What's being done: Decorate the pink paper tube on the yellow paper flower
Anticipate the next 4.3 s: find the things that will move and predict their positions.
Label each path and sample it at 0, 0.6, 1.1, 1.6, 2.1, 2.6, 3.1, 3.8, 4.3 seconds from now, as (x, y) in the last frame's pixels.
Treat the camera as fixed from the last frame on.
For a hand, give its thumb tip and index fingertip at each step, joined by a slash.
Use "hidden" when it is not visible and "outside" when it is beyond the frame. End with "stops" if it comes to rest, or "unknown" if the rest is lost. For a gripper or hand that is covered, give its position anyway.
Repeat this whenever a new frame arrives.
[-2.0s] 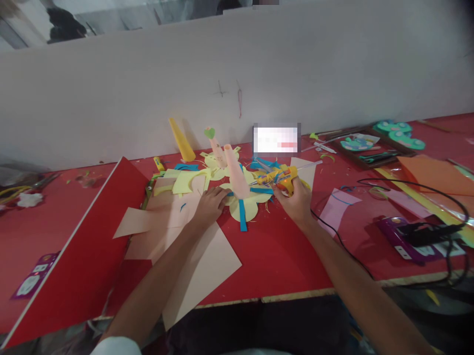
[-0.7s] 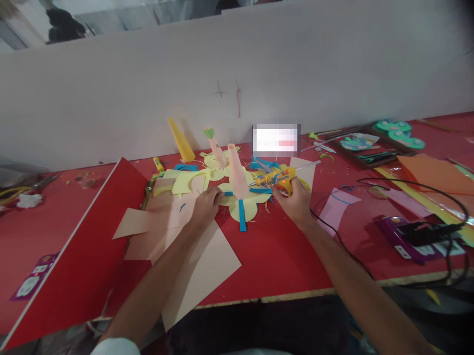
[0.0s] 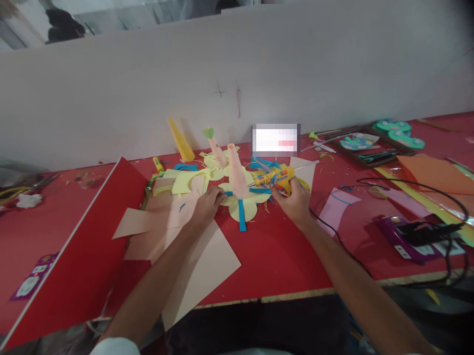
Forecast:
yellow paper flower with pink tube and blue strips: (240, 190) (240, 191) (240, 191) (240, 191) (240, 191) (240, 190) (241, 191) (240, 190) (224, 178)
yellow hot glue gun: (281, 177) (281, 177) (281, 177) (282, 176) (287, 175) (290, 174) (320, 162) (324, 183) (324, 183)
left hand: (223, 194)/(222, 198) (217, 195)/(220, 196) (220, 193)/(222, 198) (219, 195)/(227, 192) (221, 195)/(226, 191) (220, 194)/(224, 193) (222, 194)/(224, 192) (238, 189)/(227, 166) (232, 157)/(222, 142)
right hand: (271, 186)/(283, 188) (271, 186)/(284, 188) (271, 186)/(284, 188) (273, 185)/(284, 188) (275, 183)/(286, 183) (276, 181)/(288, 184) (308, 171)/(318, 175) (288, 178)/(282, 178) unknown

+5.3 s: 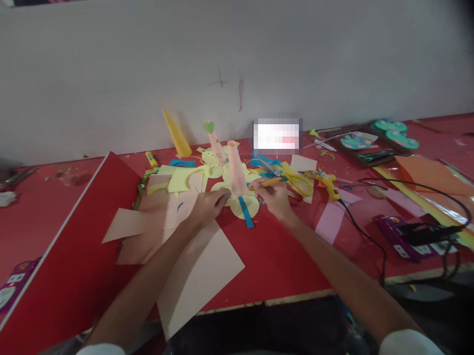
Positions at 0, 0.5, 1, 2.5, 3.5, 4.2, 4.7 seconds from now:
yellow-orange pen: (270, 182) (261, 183) (268, 178) (258, 190) (256, 205) (264, 191) (259, 194)
left hand: (225, 195)/(228, 195) (226, 206)/(236, 202) (226, 206)/(236, 202) (227, 206)/(235, 203) (253, 209)/(247, 219) (214, 188)/(211, 198) (226, 210)/(239, 207)
right hand: (256, 182)/(255, 189) (250, 190)/(252, 195) (265, 184)/(260, 176) (247, 196)/(245, 197) (245, 199)/(240, 193) (249, 196)/(249, 198) (248, 201)/(249, 202)

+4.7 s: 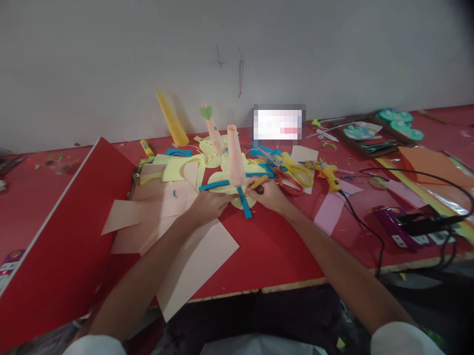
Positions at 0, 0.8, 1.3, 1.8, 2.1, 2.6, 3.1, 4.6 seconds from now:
yellow-orange pen: (258, 183) (269, 181) (262, 194) (261, 196) (262, 194) stops
right hand: (246, 191)/(247, 192) (253, 189)/(256, 190) (248, 201)/(249, 202) (249, 204)/(250, 205) (249, 201)/(249, 201) (247, 203)/(248, 203) (249, 202)/(250, 202) (250, 199)/(251, 200)

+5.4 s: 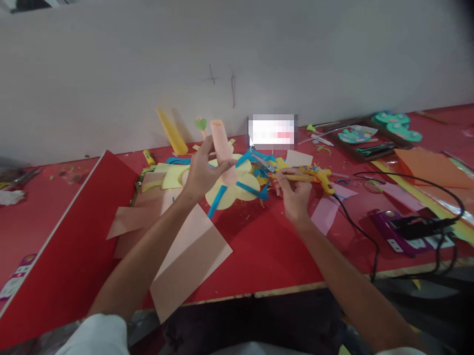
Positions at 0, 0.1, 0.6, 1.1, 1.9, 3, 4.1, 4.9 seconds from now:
yellow paper flower with pink tube and blue strips: (230, 178) (231, 181) (236, 186) (235, 184) stops
yellow-orange pen: (295, 177) (299, 176) (285, 182) (285, 179) (262, 182) (254, 191) (262, 195) (253, 191)
left hand: (236, 161)/(226, 139) (236, 160)/(223, 138) (225, 180)/(214, 163) (239, 178)/(230, 153) (238, 206)/(239, 203) (235, 205)/(235, 208) (230, 213)/(233, 207) (229, 207)/(235, 204)
right hand: (278, 173)/(279, 176) (283, 171)/(284, 174) (269, 179)/(268, 181) (270, 176)/(270, 180) (248, 184)/(250, 190) (242, 192)/(239, 194) (246, 194)/(242, 195) (240, 195)/(240, 195)

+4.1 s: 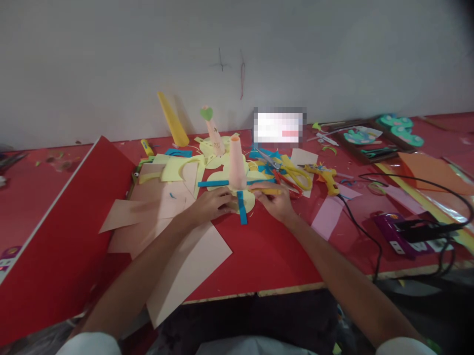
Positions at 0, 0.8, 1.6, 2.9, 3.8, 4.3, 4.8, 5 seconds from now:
yellow-orange pen: (270, 191) (258, 187) (258, 186) (260, 192) (262, 198) stops
right hand: (253, 190)/(248, 190) (245, 191)/(244, 191) (246, 190)/(245, 191) (246, 198)/(247, 200) (248, 203)/(249, 205) stops

